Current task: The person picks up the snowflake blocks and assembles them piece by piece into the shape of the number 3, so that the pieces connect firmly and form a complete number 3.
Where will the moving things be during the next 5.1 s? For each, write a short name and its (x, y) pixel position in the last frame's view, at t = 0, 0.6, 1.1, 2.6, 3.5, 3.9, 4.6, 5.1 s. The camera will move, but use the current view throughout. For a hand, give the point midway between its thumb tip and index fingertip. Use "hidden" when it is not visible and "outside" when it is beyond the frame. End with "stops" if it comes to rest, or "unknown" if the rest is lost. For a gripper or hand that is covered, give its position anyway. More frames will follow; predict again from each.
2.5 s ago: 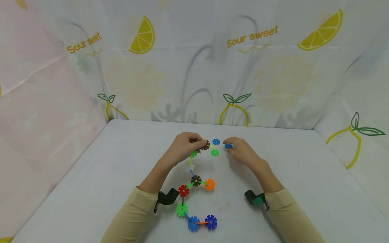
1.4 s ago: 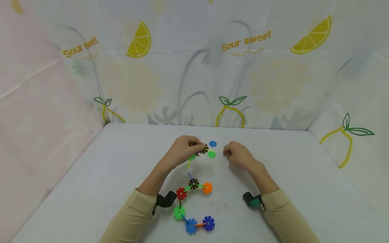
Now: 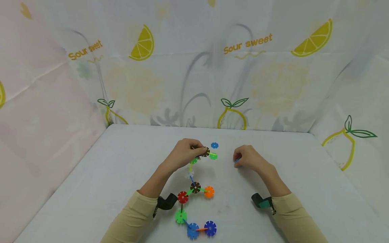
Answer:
blue snowflake block: (236, 161) (233, 159) (227, 154) (217, 151) (216, 151) (216, 147) (211, 149) (206, 152)
right hand: (232, 164) (227, 157) (224, 151) (216, 150) (215, 148) (214, 146) (214, 150) (213, 157)

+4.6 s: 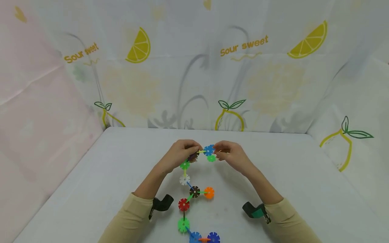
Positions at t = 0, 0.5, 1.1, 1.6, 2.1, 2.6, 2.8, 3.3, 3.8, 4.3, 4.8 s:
blue snowflake block: (208, 151) (203, 154) (201, 154) (200, 153) (199, 151) (198, 150) (198, 150) (199, 151) (200, 150) stops
green snowflake block: (211, 159) (211, 159) (211, 159) (216, 163) (216, 165) (210, 158) (209, 156) (207, 155) (206, 154) stops
right hand: (211, 152) (210, 159) (207, 162) (213, 165) (215, 165) (210, 161) (208, 159) (207, 158) (205, 159) (206, 157) (208, 156)

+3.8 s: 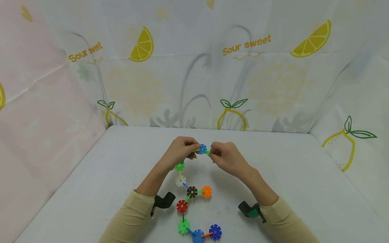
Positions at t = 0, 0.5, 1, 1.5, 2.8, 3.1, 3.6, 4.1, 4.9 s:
blue snowflake block: (214, 146) (214, 146) (214, 146) (214, 146) (214, 146) (214, 146) (214, 147) (215, 152) (215, 157)
right hand: (207, 158) (208, 156) (210, 154) (210, 154) (213, 148) (212, 149) (212, 150) (211, 153) (215, 157)

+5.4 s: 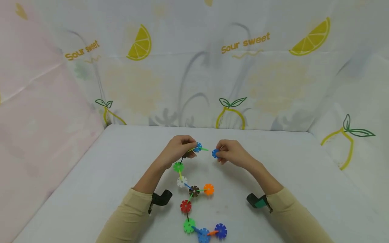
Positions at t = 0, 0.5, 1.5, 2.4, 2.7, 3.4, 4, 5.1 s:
multicolored snowflake block assembly: (194, 192) (194, 192) (199, 195) (201, 194) (200, 194) (197, 190) (197, 187) (204, 179)
blue snowflake block: (198, 147) (197, 147) (199, 148) (201, 148) (201, 148) (197, 145) (196, 143) (190, 143)
green snowflake block: (205, 149) (204, 149) (205, 149) (207, 149) (206, 149) (202, 146) (201, 144) (193, 143)
blue snowflake block: (215, 154) (214, 154) (212, 150) (214, 150) (213, 150) (208, 147) (207, 145) (197, 146)
left hand: (194, 146) (193, 145) (196, 146) (197, 146) (197, 146) (192, 143) (192, 141) (183, 138)
right hand: (213, 155) (211, 154) (209, 150) (210, 149) (211, 149) (206, 174) (191, 187) (198, 176)

